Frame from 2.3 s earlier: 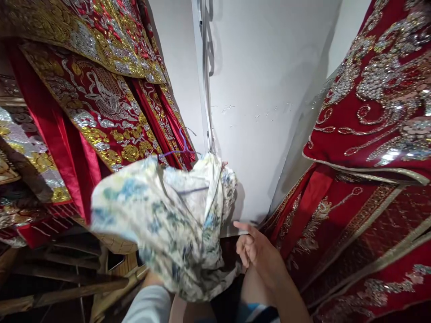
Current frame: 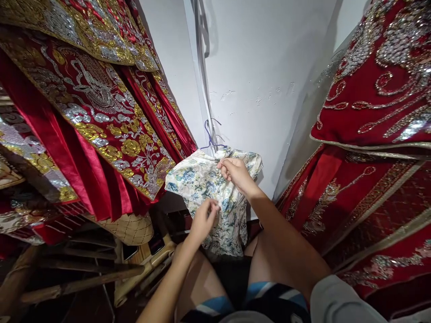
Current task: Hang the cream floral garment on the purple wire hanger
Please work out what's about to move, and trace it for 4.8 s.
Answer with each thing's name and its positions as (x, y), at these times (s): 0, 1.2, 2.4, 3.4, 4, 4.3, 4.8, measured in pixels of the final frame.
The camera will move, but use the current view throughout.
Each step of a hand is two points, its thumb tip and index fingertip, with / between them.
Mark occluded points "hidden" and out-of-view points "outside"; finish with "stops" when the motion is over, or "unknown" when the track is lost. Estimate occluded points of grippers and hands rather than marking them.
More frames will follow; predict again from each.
cream floral garment: (217, 196) (226, 193) (217, 214) (230, 194) (227, 198) (218, 198) (182, 246)
purple wire hanger: (212, 147) (212, 147) (212, 147) (209, 150) (208, 150) (184, 149) (189, 207)
left hand: (218, 206)/(220, 205) (188, 189)/(194, 189) (182, 208)/(181, 216) (176, 159)/(175, 157) (187, 160)/(187, 161) (182, 158)/(182, 162) (217, 182)/(208, 186)
right hand: (220, 161)/(218, 167) (230, 212)/(233, 222) (227, 168)/(230, 172) (255, 158)/(255, 161) (267, 154)/(257, 151) (233, 169)/(222, 164) (242, 180)/(240, 186)

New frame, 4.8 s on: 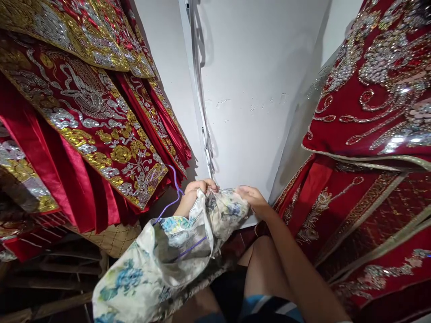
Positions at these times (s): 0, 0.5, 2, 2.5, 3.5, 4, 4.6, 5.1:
cream floral garment: (172, 260) (215, 199) (202, 206) (210, 196) (215, 202) (225, 206) (228, 233) (211, 218)
purple wire hanger: (181, 217) (209, 147) (204, 162) stops
right hand: (237, 188)/(234, 194) (265, 157)/(262, 159) (221, 228)/(224, 238) (219, 216)/(220, 224) (214, 185)/(215, 191) (232, 218)/(234, 228) (227, 222)/(220, 208) (220, 173)/(219, 176)

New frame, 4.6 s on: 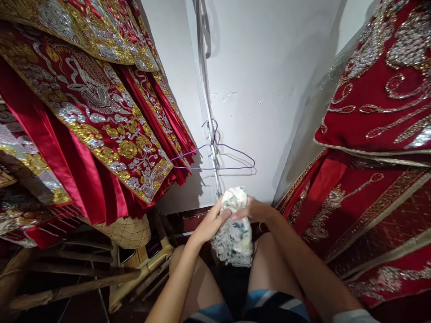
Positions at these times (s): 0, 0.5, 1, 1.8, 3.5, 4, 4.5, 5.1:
cream floral garment: (234, 229) (216, 214) (225, 202) (230, 197) hidden hidden (207, 209) (212, 202)
purple wire hanger: (213, 156) (213, 156) (213, 156) (218, 147) hidden hidden (211, 152) (211, 152)
left hand: (232, 211)/(235, 204) (193, 209)/(191, 217) (185, 181)/(187, 182) (183, 157)/(181, 157) unknown
right hand: (232, 218)/(225, 204) (225, 169)/(224, 172) (252, 170)/(256, 173) (261, 161)/(264, 164) (263, 217)/(247, 217) (252, 217)/(240, 223) (230, 214)/(236, 226) (235, 218)/(246, 231)

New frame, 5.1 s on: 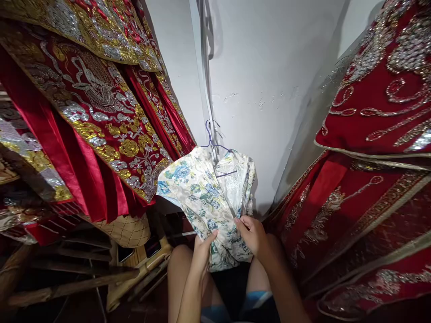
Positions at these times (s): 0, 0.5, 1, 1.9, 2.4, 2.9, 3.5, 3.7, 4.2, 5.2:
cream floral garment: (212, 202) (214, 192) (214, 197) (219, 188) (235, 229) (230, 227) (217, 210) (217, 205) (223, 199) (226, 202)
left hand: (215, 230)/(209, 221) (230, 224)/(231, 226) (218, 223)/(217, 228) (171, 191)/(172, 187) (210, 206)/(212, 207) (221, 211)/(222, 202) (176, 202)/(178, 201) (178, 183)/(179, 183) (181, 165)/(186, 163) (187, 165)/(188, 169)
right hand: (235, 219)/(246, 232) (228, 216)/(231, 227) (216, 156)/(216, 163) (224, 203)/(225, 210) (240, 224)/(243, 234) (223, 201)/(222, 203) (232, 173)/(233, 177) (234, 175)/(234, 178) (247, 165)/(247, 159) (261, 163)/(252, 162)

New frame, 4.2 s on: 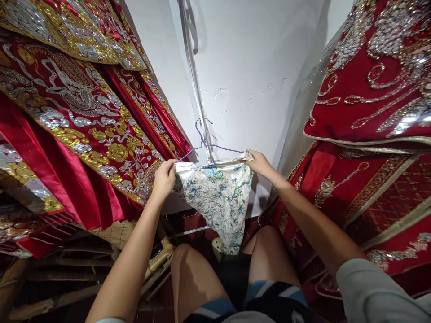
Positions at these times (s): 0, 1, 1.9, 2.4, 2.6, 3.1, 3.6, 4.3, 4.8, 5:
cream floral garment: (219, 197) (222, 200) (218, 187) (177, 236) (178, 236) (216, 184) (215, 197) (204, 198) (214, 191) (210, 192)
purple wire hanger: (205, 153) (204, 151) (180, 143) (179, 191) (194, 189) (211, 141) (199, 154) stops
right hand: (241, 161)/(241, 155) (254, 159)/(245, 158) (241, 202)/(216, 176) (233, 181)/(228, 188) (251, 175)/(245, 181) (266, 146)/(262, 148) unknown

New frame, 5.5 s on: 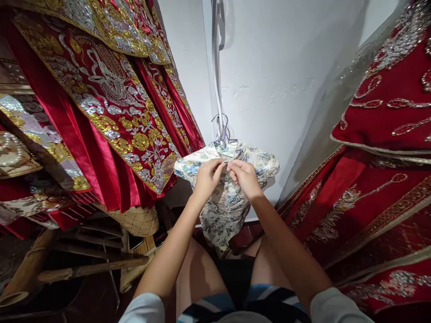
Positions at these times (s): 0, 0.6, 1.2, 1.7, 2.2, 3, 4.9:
cream floral garment: (226, 190) (222, 182) (222, 183) (239, 200) (243, 222) (223, 213) (235, 191)
purple wire hanger: (224, 140) (224, 140) (224, 140) (224, 140) (224, 140) (224, 140) (235, 131)
left hand: (223, 166)/(225, 161) (206, 143)/(206, 146) (193, 140)/(194, 141) (206, 194)/(207, 197) (241, 190)/(243, 191) (183, 200)/(188, 200) (197, 147)/(195, 150)
right hand: (228, 162)/(228, 172) (227, 176)/(226, 184) (230, 171)/(233, 179) (264, 199)/(265, 207) (241, 202)/(237, 207) (235, 169)/(235, 172) (286, 147)/(277, 148)

